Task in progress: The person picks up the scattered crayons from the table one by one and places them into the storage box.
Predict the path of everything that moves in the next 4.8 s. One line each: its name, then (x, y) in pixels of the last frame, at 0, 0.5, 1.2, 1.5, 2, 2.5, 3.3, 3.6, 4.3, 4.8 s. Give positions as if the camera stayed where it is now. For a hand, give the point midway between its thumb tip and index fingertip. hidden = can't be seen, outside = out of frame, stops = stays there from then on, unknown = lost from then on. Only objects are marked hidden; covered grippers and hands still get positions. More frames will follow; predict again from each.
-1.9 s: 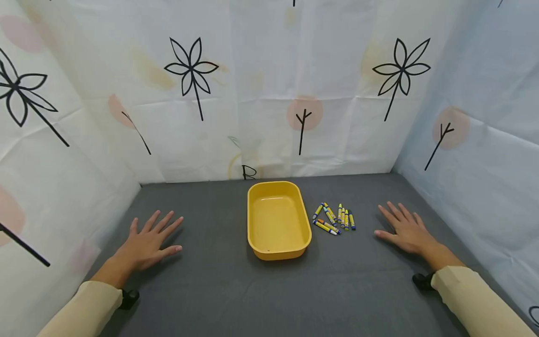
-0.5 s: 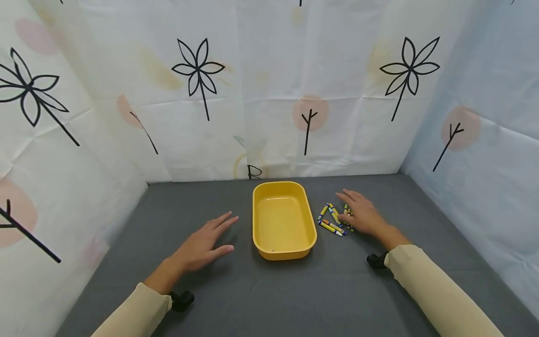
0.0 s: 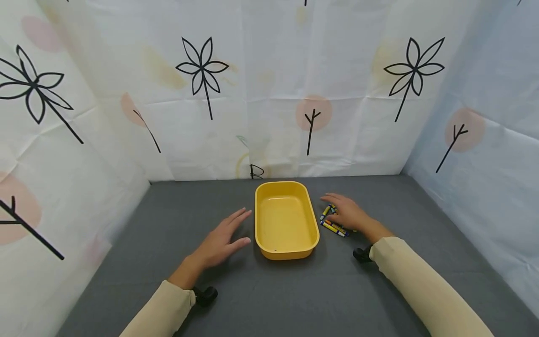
gray crayon with yellow wrapper: (325, 213) (325, 213) (323, 211) (322, 203) (316, 188) (291, 194) (276, 204) (275, 204) (279, 207) (279, 207)
right hand: (323, 209) (323, 213) (323, 212) (323, 205) (315, 191) (293, 195) (277, 203) (277, 205) (282, 191) (303, 190)

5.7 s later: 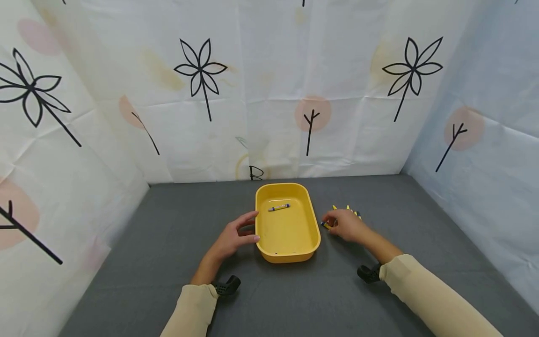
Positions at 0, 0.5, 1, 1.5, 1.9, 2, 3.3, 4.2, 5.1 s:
white crayon with yellow wrapper: (328, 227) (330, 231) (328, 221) (320, 201) (304, 190) (302, 188) (275, 206) (279, 210) (279, 210)
right hand: (325, 228) (327, 233) (327, 223) (318, 203) (303, 192) (300, 190) (273, 206) (301, 185) (324, 217)

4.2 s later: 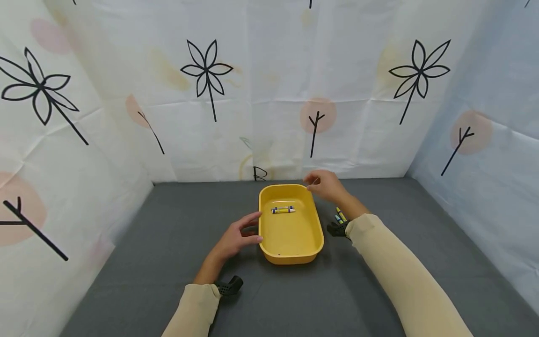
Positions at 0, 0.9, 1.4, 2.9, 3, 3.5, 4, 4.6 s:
orange crayon with yellow wrapper: (342, 231) (342, 231) (339, 228) (311, 188) (306, 187) (288, 198) (283, 211) (287, 215)
right hand: (305, 186) (328, 219) (334, 228) (305, 188) (301, 188) (284, 197) (280, 209) (290, 192)

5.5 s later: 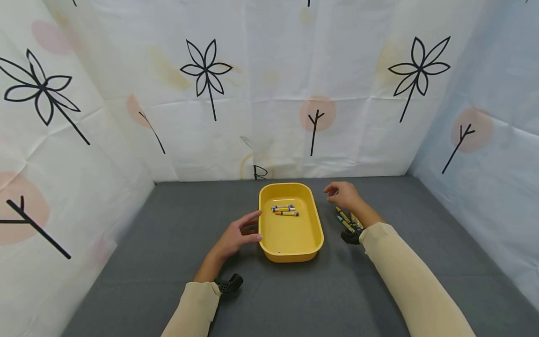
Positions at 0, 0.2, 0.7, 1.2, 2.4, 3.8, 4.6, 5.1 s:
yellow crayon with yellow wrapper: (343, 215) (343, 215) (343, 215) (341, 212) (298, 190) (285, 221) stops
right hand: (326, 197) (331, 202) (338, 210) (337, 207) (293, 185) (281, 204) (313, 189) (331, 207)

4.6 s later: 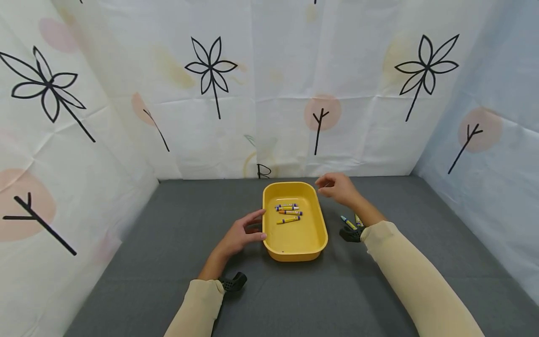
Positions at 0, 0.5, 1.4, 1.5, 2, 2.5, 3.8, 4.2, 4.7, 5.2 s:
light blue crayon with yellow wrapper: (349, 223) (349, 223) (348, 222) (348, 222) (342, 211) (325, 191) (283, 210) (285, 217) stops
right hand: (317, 188) (336, 206) (346, 221) (346, 222) (342, 208) (325, 189) (283, 208) (283, 206) (295, 187) (328, 184)

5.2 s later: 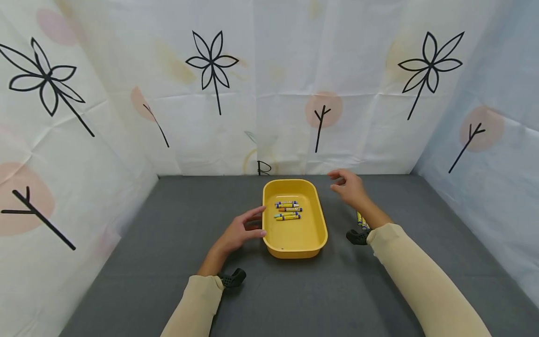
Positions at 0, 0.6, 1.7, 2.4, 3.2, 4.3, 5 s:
lime crayon with yellow wrapper: (359, 216) (359, 216) (351, 204) (331, 188) (297, 186) (287, 212) (287, 212)
right hand: (329, 182) (352, 200) (350, 200) (327, 183) (292, 185) (288, 193) (320, 184)

